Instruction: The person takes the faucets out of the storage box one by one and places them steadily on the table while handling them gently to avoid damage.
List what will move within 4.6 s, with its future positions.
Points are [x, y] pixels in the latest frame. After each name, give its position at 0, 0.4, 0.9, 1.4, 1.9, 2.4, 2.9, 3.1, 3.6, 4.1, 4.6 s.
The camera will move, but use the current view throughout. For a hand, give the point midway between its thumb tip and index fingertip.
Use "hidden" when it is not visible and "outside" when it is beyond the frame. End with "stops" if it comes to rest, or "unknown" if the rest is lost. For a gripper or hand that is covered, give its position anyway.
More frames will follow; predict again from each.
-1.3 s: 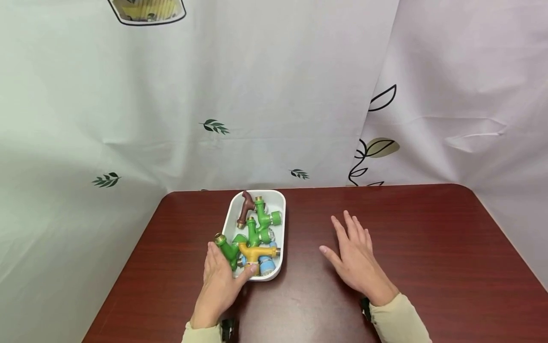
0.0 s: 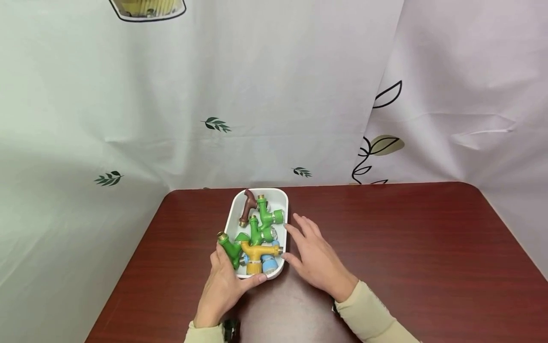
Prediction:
yellow faucet: [258, 253] [258, 253] [258, 253] [256, 253] [256, 253] [256, 253] [255, 250] [255, 248] [255, 243] [256, 239] [264, 232]
right hand: [281, 242] [266, 251] [259, 251] [260, 254] [257, 254] [257, 253] [258, 250] [259, 248] [256, 244] [258, 241] [265, 234]

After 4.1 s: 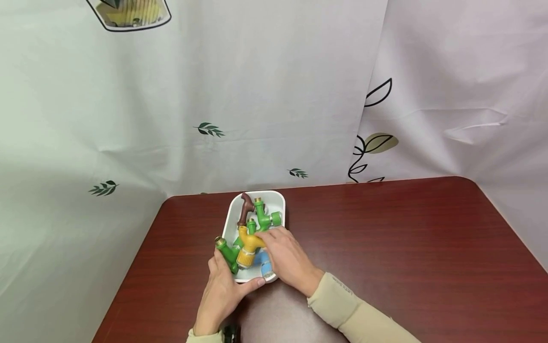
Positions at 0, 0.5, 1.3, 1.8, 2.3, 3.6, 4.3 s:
yellow faucet: [253, 243] [260, 236] [275, 226] [289, 219] [300, 213] [308, 218] [309, 220]
right hand: [255, 244] [262, 237] [279, 229] [292, 223] [303, 218] [310, 226] [311, 226]

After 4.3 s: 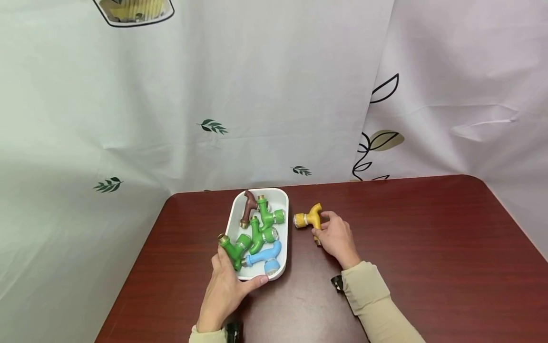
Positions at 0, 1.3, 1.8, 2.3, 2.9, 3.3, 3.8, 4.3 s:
right hand: [314, 224] [313, 228] [310, 221] [296, 221] [272, 231] [258, 238] [242, 246] [228, 257]

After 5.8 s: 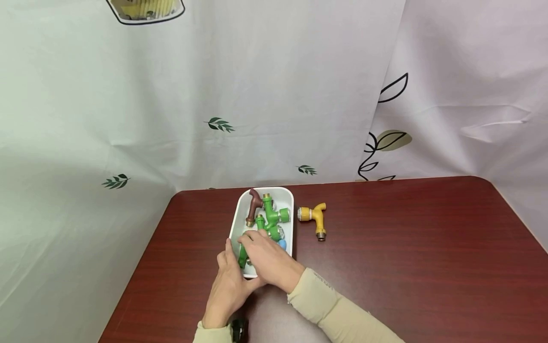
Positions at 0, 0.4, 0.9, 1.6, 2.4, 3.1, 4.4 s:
green faucet: [243, 252] [246, 250] [246, 250] [250, 248] [257, 241] [266, 235] [309, 208]
right hand: [242, 252] [247, 255] [247, 261] [249, 258] [258, 252] [270, 246] [312, 219]

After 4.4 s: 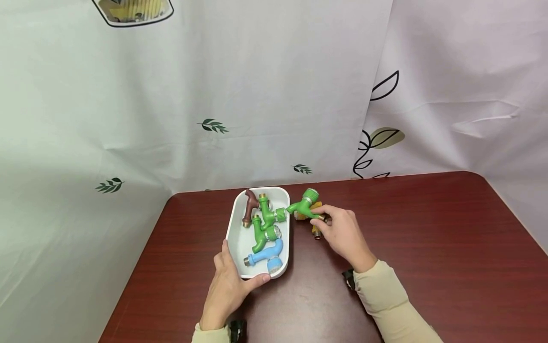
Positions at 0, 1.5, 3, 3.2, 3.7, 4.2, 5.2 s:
green faucet: [305, 207] [339, 204] [337, 210] [337, 210] stops
right hand: [308, 218] [340, 211] [336, 225] [334, 227] [333, 229] [329, 232] [328, 230]

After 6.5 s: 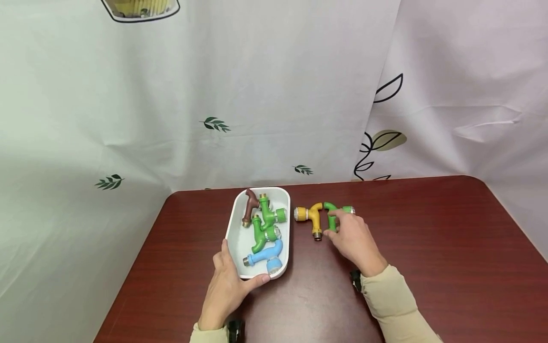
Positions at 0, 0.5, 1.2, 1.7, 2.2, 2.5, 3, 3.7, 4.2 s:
right hand: [325, 224] [316, 225] [296, 237] [277, 249] [262, 255] [256, 260] [256, 263] [257, 262] [261, 262]

